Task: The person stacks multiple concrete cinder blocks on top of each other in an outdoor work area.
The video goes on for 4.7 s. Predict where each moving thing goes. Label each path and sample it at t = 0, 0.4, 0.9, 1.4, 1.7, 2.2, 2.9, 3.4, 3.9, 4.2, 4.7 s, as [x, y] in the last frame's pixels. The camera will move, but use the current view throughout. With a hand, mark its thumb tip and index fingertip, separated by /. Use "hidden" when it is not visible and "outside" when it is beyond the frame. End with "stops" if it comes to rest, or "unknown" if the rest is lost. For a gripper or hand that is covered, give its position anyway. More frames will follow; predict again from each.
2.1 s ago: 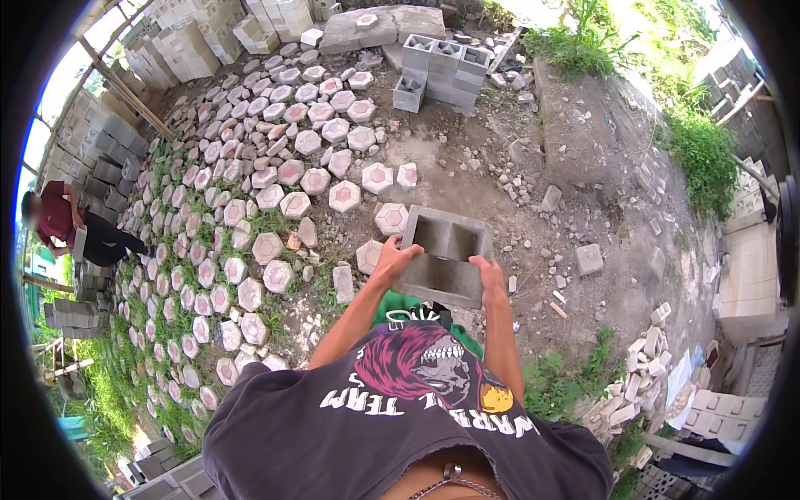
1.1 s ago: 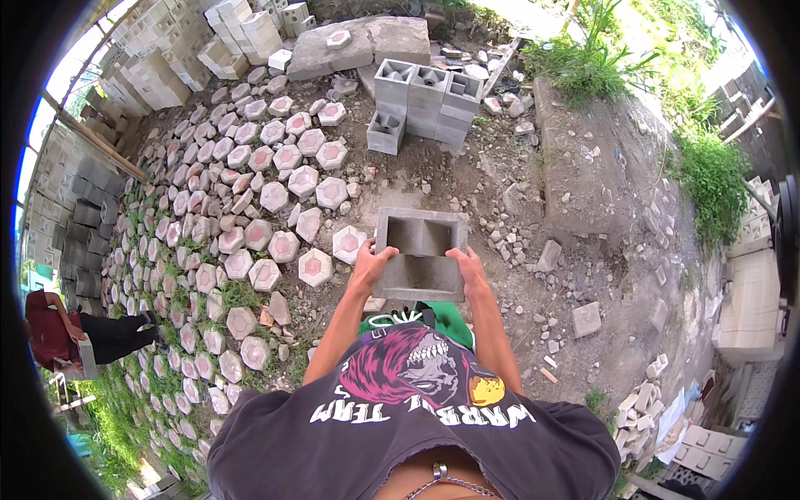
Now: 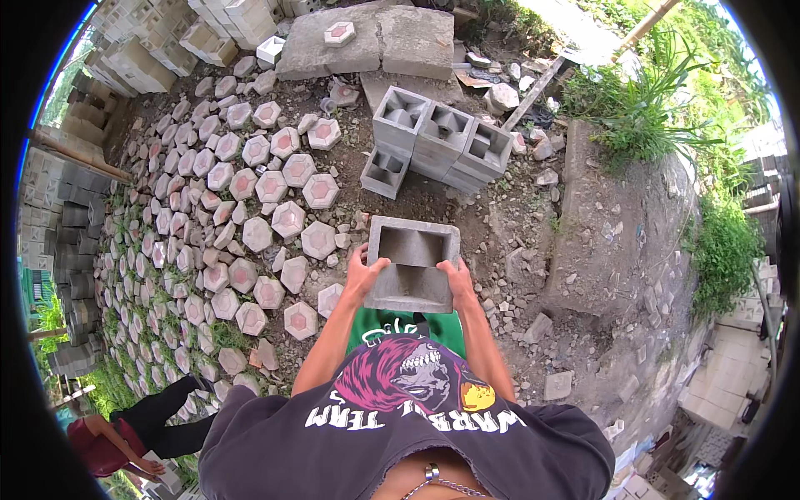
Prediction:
gray square cinder block with sloped dividers: [411, 264] [402, 210] [403, 155] [390, 168] stops
left hand: [387, 261]/[370, 245] [378, 210]/[360, 199] [381, 154]/[366, 148] [372, 168]/[364, 160] [372, 168]/[367, 163] [371, 165]/[372, 161] [373, 161]/[376, 155] [365, 149]/[373, 154] stops
right hand: [439, 263]/[454, 255] [430, 216]/[434, 211] [428, 165]/[433, 163] [409, 179]/[416, 180] [403, 178]/[408, 179] [399, 174]/[404, 173] [401, 171]/[405, 170] [409, 167]/[409, 171] stops

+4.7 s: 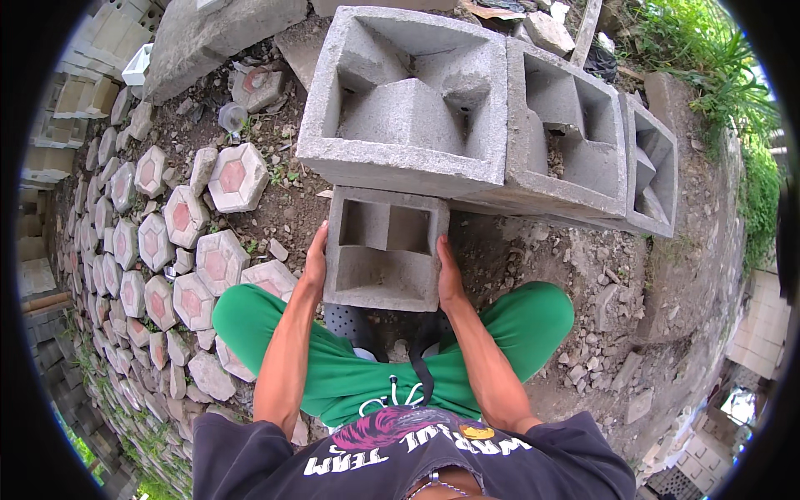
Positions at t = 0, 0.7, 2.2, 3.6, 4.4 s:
left hand: [325, 221]/[352, 221] [349, 246]/[336, 234] unknown

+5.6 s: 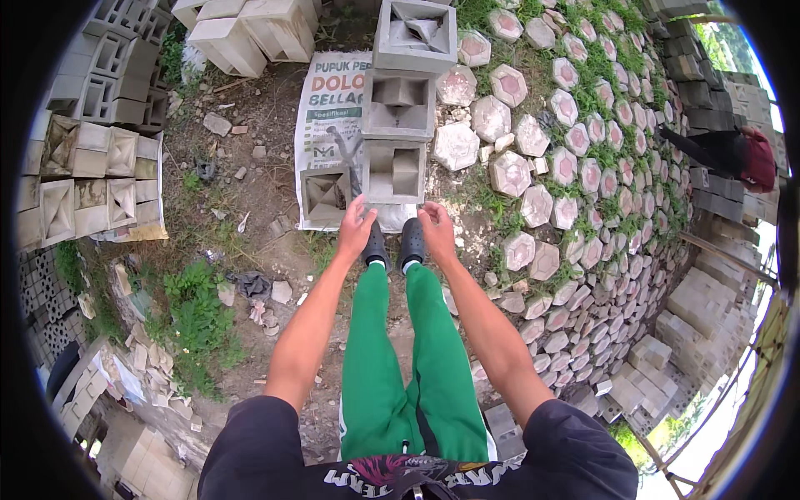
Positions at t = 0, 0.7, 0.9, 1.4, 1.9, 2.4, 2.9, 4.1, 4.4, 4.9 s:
gray square cinder block with curved dividers: [394, 171] [393, 173] [393, 174] [395, 193] [395, 192] [404, 233] [416, 277] [291, 437] [306, 457] [352, 475]
left hand: [375, 209]/[363, 195] [379, 169]/[365, 165] [376, 172]/[365, 167] [374, 197]/[366, 188] [375, 195]/[364, 185] [382, 238]/[371, 225] [385, 295]/[368, 268] [307, 463]/[294, 445] [332, 476]/[330, 464] [379, 482]/[392, 466]
right hand: [421, 209]/[425, 203] [413, 160]/[421, 161] [413, 160]/[419, 160] [414, 180]/[420, 176] [414, 182]/[418, 174] [426, 224]/[427, 215] [447, 262]/[447, 240] [275, 439]/[251, 413] [281, 460]/[268, 444] [329, 489]/[326, 479]

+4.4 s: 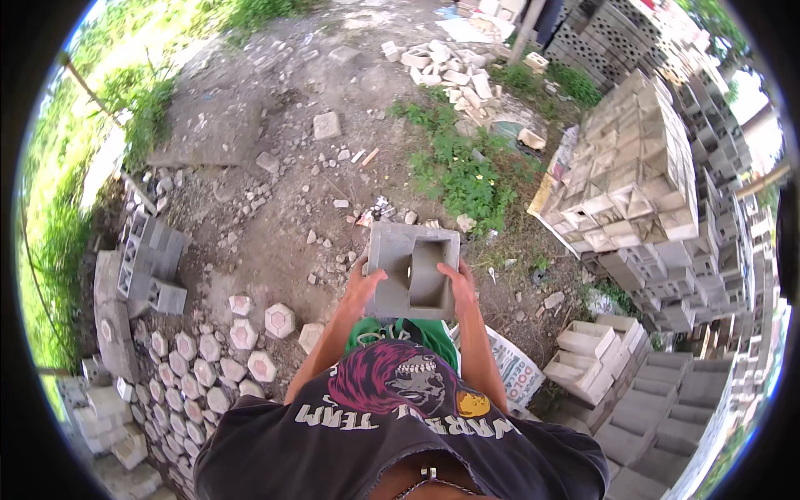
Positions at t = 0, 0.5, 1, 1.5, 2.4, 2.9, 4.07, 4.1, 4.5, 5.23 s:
gray square cinder block with curved dividers: [412, 271] [352, 272] [317, 282] [245, 257] [177, 217] [156, 233] [122, 274] [122, 275] [137, 284] [159, 294]
left hand: [383, 276]/[370, 259] [338, 299]/[320, 300] [311, 309]/[299, 315] [236, 280]/[233, 287] [172, 232]/[173, 245] [151, 247]/[154, 259] [119, 286]/[125, 296] [119, 286]/[125, 297] [136, 298]/[139, 303] [159, 307]/[160, 308]
right hand: [440, 267]/[444, 254] [364, 247]/[357, 236] [317, 253]/[311, 244] [249, 232]/[255, 219] [176, 199]/[181, 195] [152, 216]/[157, 214] [118, 260]/[122, 258] [118, 261]/[122, 259] [132, 271]/[137, 268] [155, 282]/[159, 280]

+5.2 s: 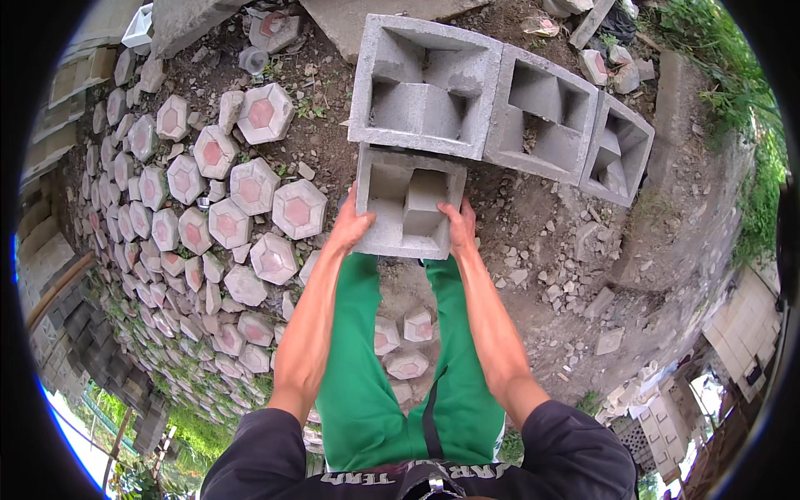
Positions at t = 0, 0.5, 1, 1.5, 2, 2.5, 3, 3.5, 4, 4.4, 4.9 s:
gray square cinder block with curved dividers: [408, 203] [404, 193] [406, 193] [403, 196] [400, 196] [401, 197] [401, 194] [401, 196] [396, 191] [407, 183] [407, 183]
left hand: [369, 219]/[364, 187] [369, 207]/[362, 172] [367, 186]/[363, 167] [353, 202]/[369, 196] [349, 200]/[365, 195] [353, 188]/[369, 194] [360, 155]/[380, 160] [361, 153]/[381, 159] [347, 169]/[359, 167] [366, 262]/[369, 237] [475, 410]/[473, 358]
right hand: [443, 204]/[447, 187] [442, 196]/[444, 178] [458, 188]/[445, 178] [442, 203]/[425, 198] [438, 203]/[423, 197] [466, 185]/[440, 182] [463, 162]/[447, 161] [464, 165]/[439, 162] [442, 185]/[448, 179] [431, 269]/[450, 238] [529, 421]/[550, 365]

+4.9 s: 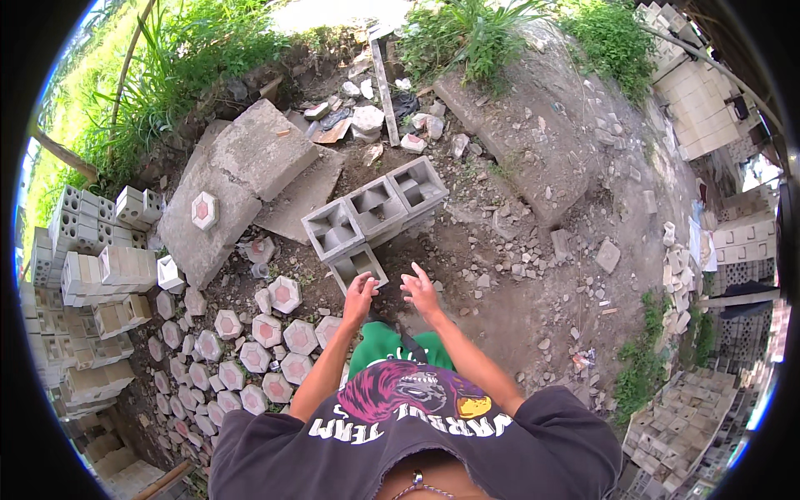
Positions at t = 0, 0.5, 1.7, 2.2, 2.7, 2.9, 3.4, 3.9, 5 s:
left hand: [373, 280]/[372, 275] [519, 279]/[515, 271] [618, 421]/[615, 421] [594, 463]/[591, 463] [583, 498]/[580, 496] outside outside outside outside
right hand: [405, 278]/[414, 265] [542, 302]/[547, 295] [595, 440]/[585, 446] [576, 478]/[564, 481] outside outside outside outside outside

